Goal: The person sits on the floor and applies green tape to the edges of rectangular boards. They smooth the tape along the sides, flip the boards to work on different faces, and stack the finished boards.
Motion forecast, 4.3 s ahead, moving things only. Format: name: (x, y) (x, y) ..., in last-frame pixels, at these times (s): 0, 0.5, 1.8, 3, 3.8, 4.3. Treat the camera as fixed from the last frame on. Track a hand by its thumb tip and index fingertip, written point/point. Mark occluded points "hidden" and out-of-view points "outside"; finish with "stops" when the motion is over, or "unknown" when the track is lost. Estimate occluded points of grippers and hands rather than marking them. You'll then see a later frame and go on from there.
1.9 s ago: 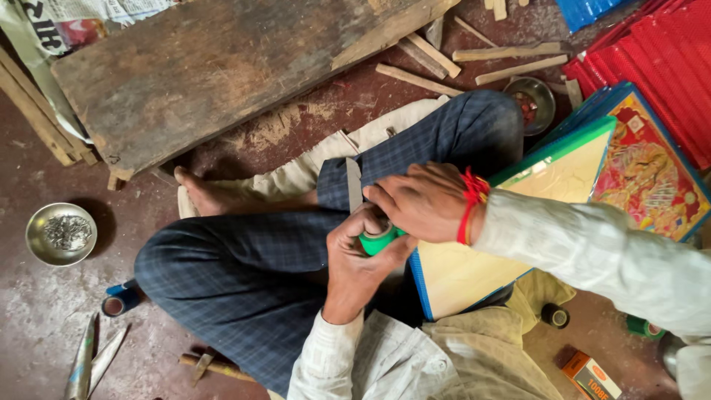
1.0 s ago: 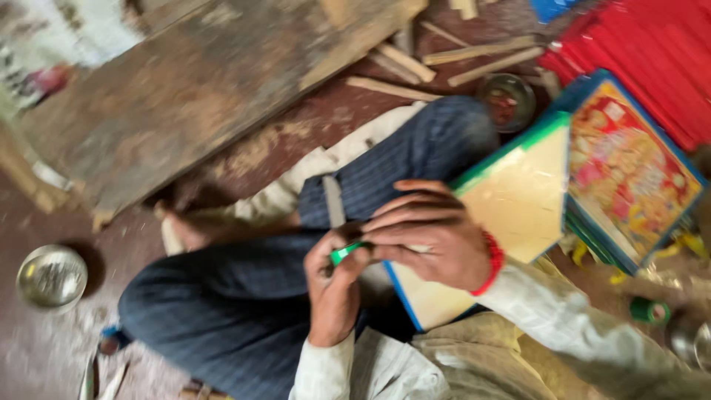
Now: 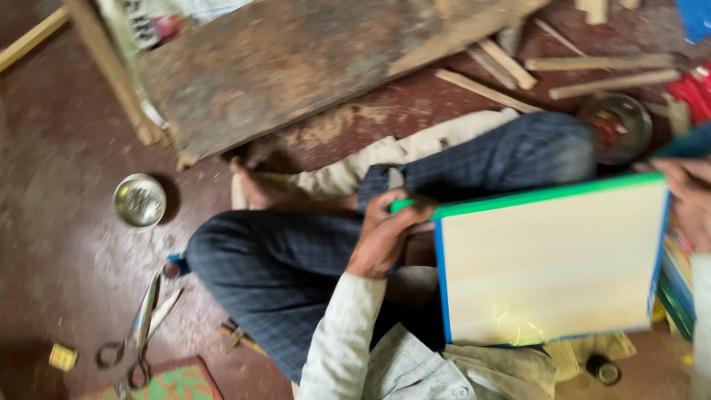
cream-backed rectangular board with blue edges: (550, 262) (528, 256) (531, 269) (536, 281) (514, 259) (509, 216)
green tape roll: (402, 207) (409, 164) (393, 176) (403, 137) (637, 293) outside
small flat cutting blade: (396, 180) hidden (418, 197) hidden hidden (399, 212)
left hand: (423, 205)/(414, 208) (428, 170)/(424, 164) (418, 201)/(416, 188) (418, 192)/(423, 190) (418, 204)/(408, 182) (396, 237)/(395, 236)

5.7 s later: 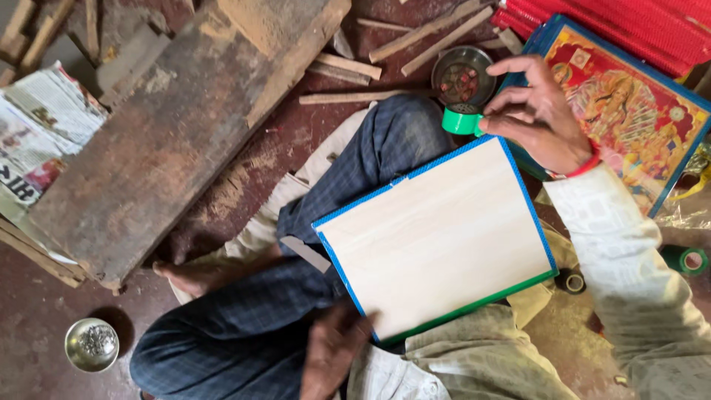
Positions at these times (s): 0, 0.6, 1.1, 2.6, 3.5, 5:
green tape roll: (461, 119) (411, 276) (409, 276) (313, 238) (316, 231) (297, 243)
left hand: (372, 321)/(364, 306) (428, 289)/(412, 277) (410, 285)/(410, 285) (338, 226)/(320, 244) (339, 220)/(327, 230) (317, 230)/(304, 245)
right hand: (485, 132)/(490, 78) (440, 269)/(414, 204) (441, 258)/(418, 205) (506, 129)/(533, 60) (510, 132)/(529, 91) (511, 138)/(520, 120)

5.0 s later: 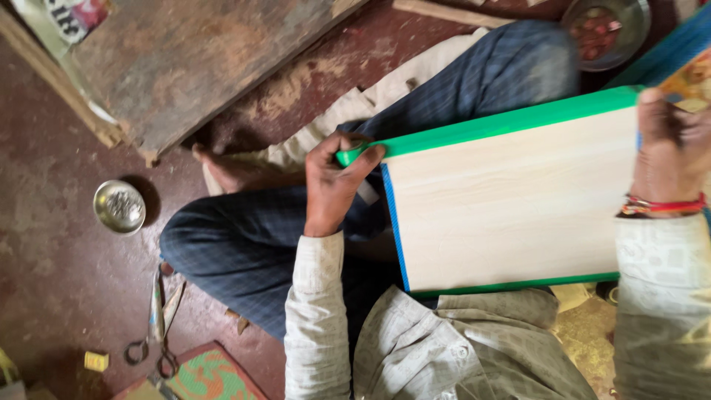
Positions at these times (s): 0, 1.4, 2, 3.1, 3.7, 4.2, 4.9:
cream-backed rectangular board with blue edges: (511, 200) (535, 163) (532, 167) (556, 191) (557, 194) (561, 194) (569, 183)
green tape roll: (351, 157) (370, 146) (363, 130) (333, 137) (339, 150) (350, 149) (390, 118)
small flat cutting blade: (366, 191) (366, 191) (366, 191) (366, 191) (355, 185) (354, 180) (404, 177)
left hand: (378, 148)/(358, 161) (379, 157)/(362, 165) (398, 138)/(376, 143) (373, 159)/(350, 136) (380, 192)/(357, 202) (378, 186)/(362, 193) (411, 163)/(400, 149)
right hand: (648, 101)/(668, 81) (381, 97)/(379, 43) outside (390, 152)/(346, 104) (385, 159)/(336, 103) stops

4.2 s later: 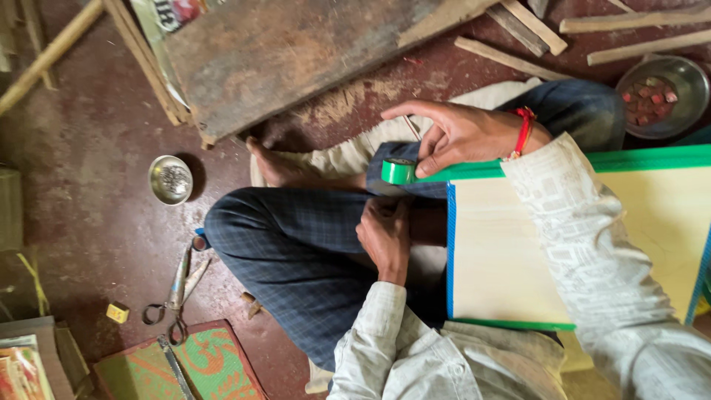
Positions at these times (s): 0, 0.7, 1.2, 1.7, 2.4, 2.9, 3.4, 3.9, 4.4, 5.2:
cream-backed rectangular board with blue edges: (578, 242) (588, 234) (571, 241) (571, 241) (571, 241) (571, 241) (571, 241) (581, 242) (558, 246) (595, 226)
green tape roll: (398, 171) (403, 170) (388, 139) (393, 139) (396, 145) (347, 149) (292, 61) stops
small flat cutting blade: (386, 191) (433, 199) (413, 194) (395, 190) (390, 189) (390, 189) (390, 189) (409, 174) (453, 169) (552, 158)
left hand: (407, 201)/(390, 204) (443, 187)/(435, 173) (429, 208)/(422, 194) (410, 201)/(396, 188) (390, 172)/(399, 166) (351, 153)/(343, 132) (317, 121)/(300, 100) (392, 183)/(403, 160) (372, 188)/(381, 167) (542, 166)/(534, 155)
right hand: (421, 179)/(383, 118) (420, 178)/(384, 116) (413, 162)/(389, 93) (411, 149)/(393, 77) (418, 159)/(395, 80) (410, 139)/(400, 71) (687, 127)/(707, 88) (584, 174)/(593, 147) (563, 177)/(555, 157) (573, 160)/(572, 150)

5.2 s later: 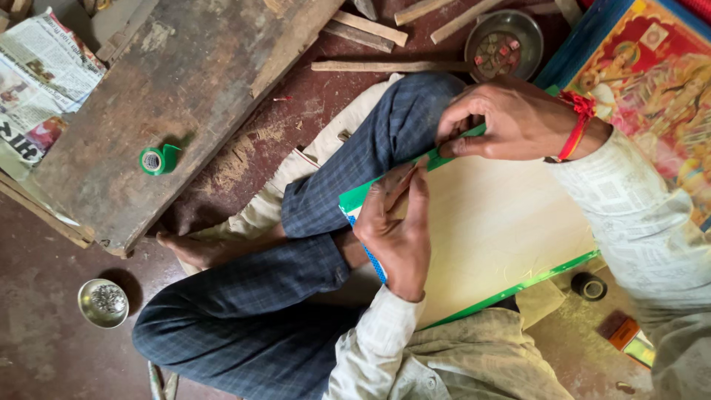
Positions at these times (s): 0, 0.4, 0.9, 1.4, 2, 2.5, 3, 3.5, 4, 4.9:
cream-backed rectangular board with blue edges: (483, 217) (486, 210) (488, 208) (491, 209) (492, 210) (497, 209) (482, 229) (448, 250) (450, 249) (455, 238)
small flat cutting blade: (400, 187) (431, 170) (429, 182) (435, 182) (432, 186) (441, 190) (357, 270) (315, 241) (418, 210) (418, 211)
left hand: (418, 177)/(409, 168) (431, 175)/(421, 156) (430, 174)/(424, 154) (436, 172)/(435, 155) (438, 170)/(433, 158) (453, 173)/(444, 160) (371, 242)/(369, 238) (329, 220)/(330, 213) (428, 186)/(427, 175) (433, 181)/(432, 196)
right hand: (449, 156)/(447, 145) (449, 153)/(443, 143) (454, 149)/(442, 144) (454, 146)/(438, 138) (452, 154)/(441, 144) (468, 152)/(446, 146) (483, 167)/(488, 145) (479, 191)/(485, 173) (460, 179)/(460, 164) (464, 175)/(461, 165)

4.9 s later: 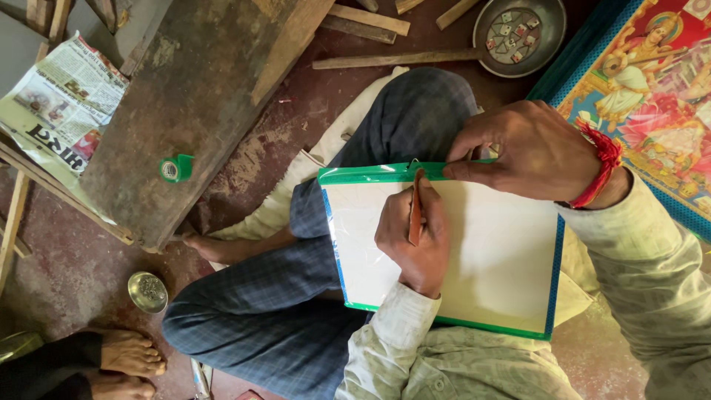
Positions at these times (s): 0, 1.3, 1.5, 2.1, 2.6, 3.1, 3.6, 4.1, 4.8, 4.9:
cream-backed rectangular board with blue edges: (440, 247) (436, 275) (421, 294) (349, 382) (365, 390) (377, 388) (373, 369) outside outside (383, 393)
small flat cutting blade: (416, 209) (250, 209) stops
left hand: (423, 181)/(423, 198) (285, 207)/(270, 193) (301, 232)/(300, 211) (267, 347)/(266, 345) (274, 370)/(274, 356) (250, 378)/(260, 350) (281, 381)/(269, 369) outside outside outside/(335, 392)
right hand: (456, 175)/(454, 164) (429, 212)/(443, 164) (436, 244)/(438, 186) (315, 365)/(328, 325) (327, 382)/(338, 342) (337, 369)/(345, 337) (352, 332)/(337, 292) (482, 356)/(466, 321) (496, 347)/(477, 323) (499, 350)/(483, 325)

